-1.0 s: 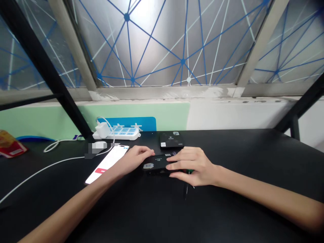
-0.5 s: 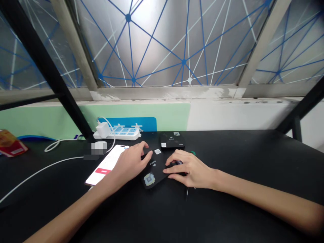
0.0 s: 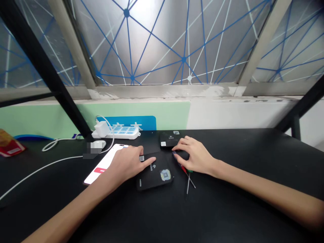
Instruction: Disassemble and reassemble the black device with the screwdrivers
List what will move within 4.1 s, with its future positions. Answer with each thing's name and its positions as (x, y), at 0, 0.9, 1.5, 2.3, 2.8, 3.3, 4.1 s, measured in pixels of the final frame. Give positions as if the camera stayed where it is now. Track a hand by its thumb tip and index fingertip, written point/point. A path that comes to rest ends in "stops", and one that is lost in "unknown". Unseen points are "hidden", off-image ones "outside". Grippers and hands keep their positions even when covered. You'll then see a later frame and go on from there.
black box device with stickers: (154, 171) (154, 169) (149, 155) (149, 142) (148, 141) stops
red and green screwdrivers: (188, 175) (189, 174) (189, 176) (193, 174) (195, 174) (194, 175) (204, 176)
left hand: (154, 157)/(140, 158) (162, 164)/(159, 149) (160, 158)/(154, 144) (157, 140)/(151, 132) (162, 156)/(155, 141) (162, 155)/(160, 140) (164, 158)/(170, 146)
right hand: (177, 155)/(173, 152) (180, 157)/(175, 156) (180, 158)/(176, 158) (184, 163)/(180, 162) (185, 163)/(181, 162) (187, 163)/(184, 163) (192, 165)/(189, 165)

